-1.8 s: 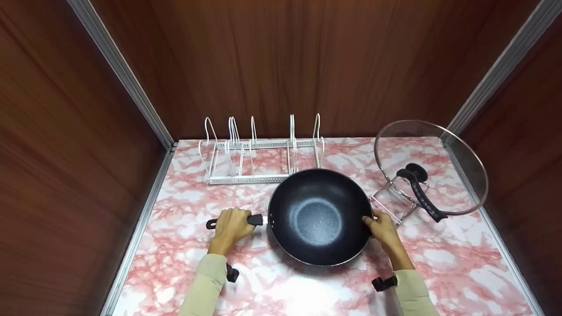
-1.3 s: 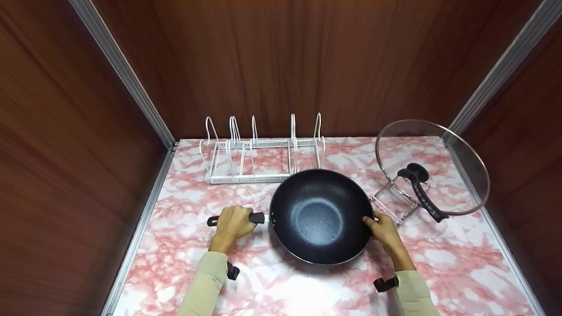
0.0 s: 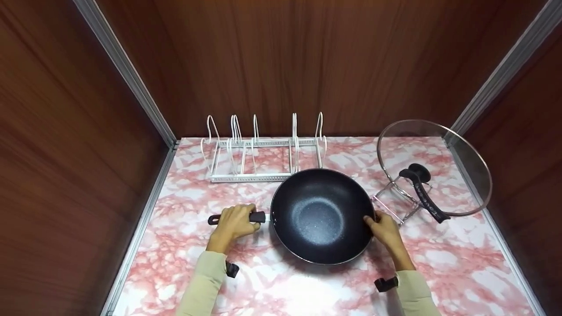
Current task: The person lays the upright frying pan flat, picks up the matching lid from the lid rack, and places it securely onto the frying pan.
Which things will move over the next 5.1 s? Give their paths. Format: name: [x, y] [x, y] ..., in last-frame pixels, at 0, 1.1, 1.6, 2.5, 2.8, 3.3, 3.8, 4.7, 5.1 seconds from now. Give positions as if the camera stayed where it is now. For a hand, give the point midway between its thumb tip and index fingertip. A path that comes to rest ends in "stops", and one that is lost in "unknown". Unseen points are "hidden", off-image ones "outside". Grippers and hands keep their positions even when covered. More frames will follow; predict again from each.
left hand: [260, 217] [279, 197] [296, 190] [329, 183] [338, 182] [352, 181] [366, 181] [385, 184] [391, 183]
right hand: [371, 213] [381, 210] [382, 205] [391, 193] [396, 190] [402, 186] [408, 184] [421, 183] [423, 183]

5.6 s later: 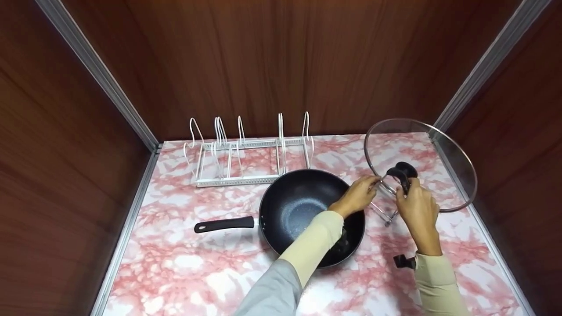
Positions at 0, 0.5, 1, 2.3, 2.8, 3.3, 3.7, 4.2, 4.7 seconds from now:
glass lid with black handle: [420, 165] [420, 165] [420, 165] [418, 165] [418, 165] [419, 164] [419, 164] [422, 159] [426, 155]

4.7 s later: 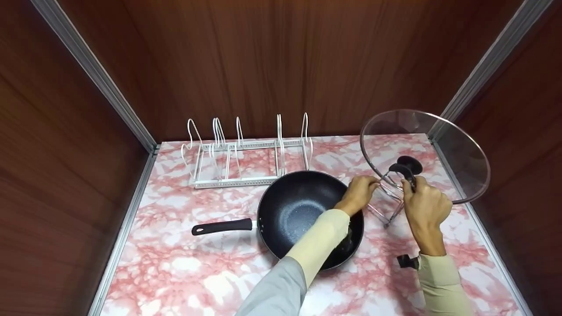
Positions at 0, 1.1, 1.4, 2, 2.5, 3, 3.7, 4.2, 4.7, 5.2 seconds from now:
glass lid with black handle: [425, 156] [433, 149] [432, 148] [427, 145] [423, 143] [422, 144] [413, 149] [405, 154] [394, 159] [380, 165]
left hand: [384, 181] [384, 181] [384, 181] [382, 180] [375, 179] [368, 177] [360, 176] [351, 179] [339, 182] [327, 184]
right hand: [415, 179] [422, 174] [421, 173] [416, 171] [413, 169] [414, 169] [409, 169] [405, 171] [398, 173] [388, 175]

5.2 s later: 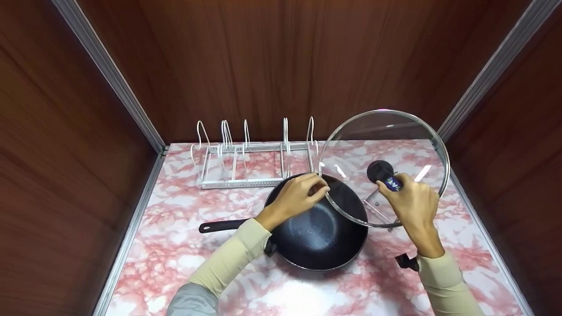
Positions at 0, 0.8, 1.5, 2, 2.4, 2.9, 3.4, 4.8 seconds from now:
glass lid with black handle: [384, 169] [369, 179] [359, 186] [354, 192] [349, 196] [343, 201] [335, 206] [320, 215]
left hand: [332, 186] [310, 187] [288, 191] [273, 199] [265, 205] [259, 213] [253, 224] [246, 226]
right hand: [392, 178] [379, 184] [370, 189] [365, 193] [361, 195] [354, 197] [345, 199] [332, 204]

